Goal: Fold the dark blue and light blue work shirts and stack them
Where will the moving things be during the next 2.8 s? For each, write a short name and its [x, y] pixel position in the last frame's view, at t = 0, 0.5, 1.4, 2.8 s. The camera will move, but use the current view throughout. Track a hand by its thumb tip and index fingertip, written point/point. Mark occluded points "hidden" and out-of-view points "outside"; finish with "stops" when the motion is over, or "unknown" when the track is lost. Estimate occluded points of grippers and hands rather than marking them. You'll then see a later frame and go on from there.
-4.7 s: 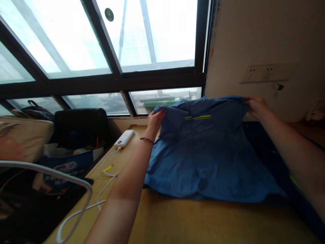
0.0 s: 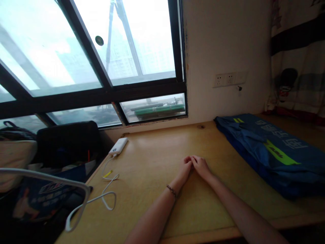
right hand: [192, 157]/[189, 160] [192, 158]/[190, 161] [193, 158]/[190, 161] [254, 153]/[261, 155]

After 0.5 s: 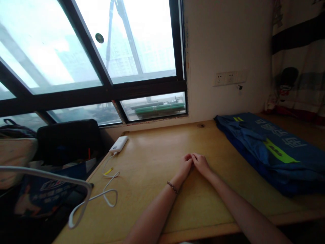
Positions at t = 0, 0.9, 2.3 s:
right hand: [193, 156]/[190, 159] [194, 156]/[191, 159] [254, 152]/[261, 153]

